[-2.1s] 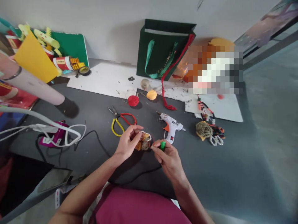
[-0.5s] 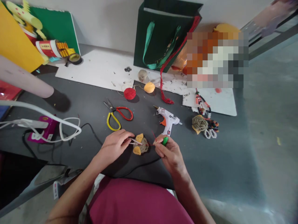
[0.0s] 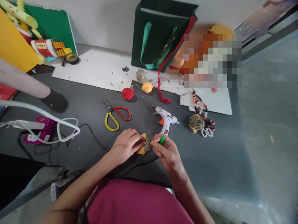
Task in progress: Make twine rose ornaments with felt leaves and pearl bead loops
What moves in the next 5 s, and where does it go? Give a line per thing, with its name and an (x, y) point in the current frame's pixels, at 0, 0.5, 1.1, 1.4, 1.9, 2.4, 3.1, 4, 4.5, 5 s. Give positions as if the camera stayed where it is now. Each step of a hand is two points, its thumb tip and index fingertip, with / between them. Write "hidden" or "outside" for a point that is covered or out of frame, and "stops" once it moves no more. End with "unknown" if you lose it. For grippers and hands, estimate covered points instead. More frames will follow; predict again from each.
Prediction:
twine rose with yellow felt leaves and pearl loop: (145, 145) (142, 141) (144, 142) (145, 142) (131, 137) (134, 135) (133, 131) (134, 132) (140, 133) (145, 139)
green-handled awl: (163, 139) (166, 135) (161, 134) (163, 128) (152, 125) (153, 120) (152, 123) (151, 130) (155, 128) (160, 127)
left hand: (143, 143)/(143, 143) (133, 142)/(137, 142) (145, 143)/(143, 142) (139, 142)/(140, 144) (125, 141)/(126, 141) (129, 144)/(130, 139) (125, 139)/(124, 140) (129, 130)/(126, 134) (134, 136)/(137, 132) (141, 141)/(142, 139)
right hand: (153, 143)/(155, 142) (157, 139)/(159, 139) (151, 137)/(154, 137) (152, 133)/(156, 134) (142, 127)/(146, 128) (142, 122)/(146, 122) (142, 125)/(145, 126) (140, 133)/(142, 134) (142, 133)/(146, 133) (148, 130)/(151, 131)

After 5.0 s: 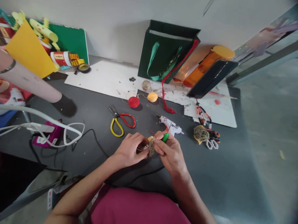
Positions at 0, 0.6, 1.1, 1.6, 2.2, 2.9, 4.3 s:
green-handled awl: (166, 136) (166, 136) (169, 135) (165, 140) (160, 141) (184, 122) (184, 122)
left hand: (146, 150)/(147, 147) (147, 151)/(146, 152) (143, 146)/(143, 147) (142, 145)/(143, 147) (147, 143)/(146, 147) (147, 139)/(141, 147) (145, 140)/(141, 147)
right hand: (155, 140)/(158, 140) (156, 138)/(160, 140) (159, 138)/(163, 139) (152, 140)/(155, 143) (147, 142)/(149, 144) (190, 103)/(193, 98) (194, 85)/(218, 79)

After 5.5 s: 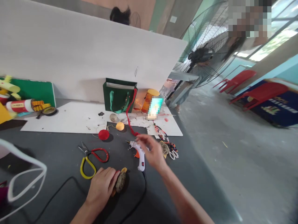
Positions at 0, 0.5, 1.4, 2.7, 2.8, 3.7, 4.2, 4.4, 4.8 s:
twine rose with yellow felt leaves and pearl loop: (121, 182) (123, 196) (123, 184) (120, 175) (121, 175) (123, 177) (120, 172) (117, 175) (115, 188)
black smartphone: (155, 108) (155, 108) (155, 108) (157, 110) (160, 111) (153, 107) (153, 108) stops
left hand: (117, 172)/(114, 182) (122, 175)/(122, 184) (119, 169)/(119, 178) (120, 168)/(119, 176) (121, 169)/(120, 177) (122, 168)/(118, 178) (119, 164)/(117, 175) (117, 161)/(116, 173) (122, 171)/(123, 176)
right hand: (140, 141)/(137, 137) (119, 195)/(118, 171) (125, 177)/(121, 178) (149, 112)/(156, 106) (156, 113)/(155, 108) (145, 112)/(156, 107) (143, 118)/(146, 112) (119, 171)/(119, 155) (116, 181)/(114, 180)

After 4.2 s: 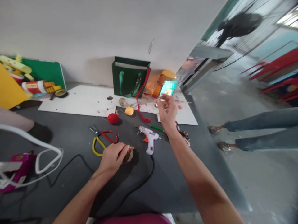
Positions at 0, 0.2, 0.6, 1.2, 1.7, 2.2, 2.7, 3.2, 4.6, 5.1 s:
twine rose with yellow felt leaves and pearl loop: (129, 154) (127, 156) (125, 167) (128, 158) (132, 153) (132, 156) (130, 156) (129, 155) (128, 167) (128, 164)
left hand: (128, 146)/(126, 156) (126, 143)/(125, 154) (131, 153)/(132, 157) (121, 140)/(122, 147) (136, 151)/(134, 152) (134, 149)/(132, 152) (133, 150)/(131, 153) (132, 148)/(132, 146) (134, 160)/(135, 164) (136, 159)/(133, 162)
right hand: (156, 102)/(159, 96) (128, 153)/(128, 138) (126, 161)/(124, 160) (132, 152)/(131, 155) (135, 149)/(132, 149) (136, 151)/(134, 151) (135, 150)/(134, 151) (136, 150)/(134, 150) (132, 155)/(127, 156) (130, 151)/(129, 153)

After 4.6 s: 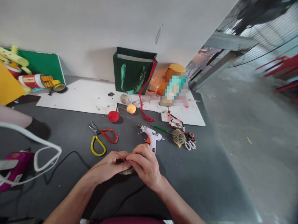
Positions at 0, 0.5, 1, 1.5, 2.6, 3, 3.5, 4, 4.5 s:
twine rose with yellow felt leaves and pearl loop: (127, 170) (128, 166) (130, 166) (132, 170) (123, 156) (124, 146) (129, 153) stops
left hand: (134, 163)/(135, 167) (136, 161)/(133, 164) (136, 162)/(134, 154) (138, 169)/(135, 160) (130, 154)/(129, 152) (125, 158)/(135, 153) (128, 150)/(133, 142) (129, 150)/(127, 136) (128, 148)/(126, 139)
right hand: (132, 157)/(127, 158) (130, 152)/(129, 154) (131, 154)/(131, 156) (129, 162)/(128, 162) (128, 150)/(133, 152) (128, 147)/(133, 151) (128, 149)/(133, 150) (133, 147)/(133, 141) (130, 150)/(128, 151)

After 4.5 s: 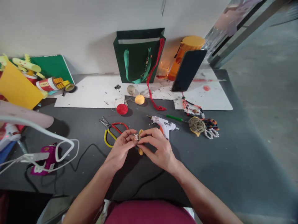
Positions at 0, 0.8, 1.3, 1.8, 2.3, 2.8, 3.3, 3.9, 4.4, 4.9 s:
twine rose with yellow felt leaves and pearl loop: (139, 144) (138, 145) (140, 148) (141, 149) (140, 149) (143, 149) (144, 151) (146, 150) (142, 146) (141, 144)
left hand: (139, 141)/(136, 132) (138, 139)/(134, 134) (141, 140)/(137, 135) (139, 141)/(140, 138) (136, 140)/(138, 141) (134, 143)/(137, 144) (138, 145)/(139, 145) (136, 147)/(138, 149) (144, 150)/(143, 139) (142, 147)/(141, 139)
right hand: (141, 143)/(138, 144) (141, 142)/(137, 143) (143, 140)/(138, 141) (144, 139)/(140, 140) (144, 140)/(140, 142) (147, 140)/(143, 140) (143, 141)/(142, 145) (152, 143)/(153, 149) (146, 143)/(147, 146) (145, 142)/(149, 145)

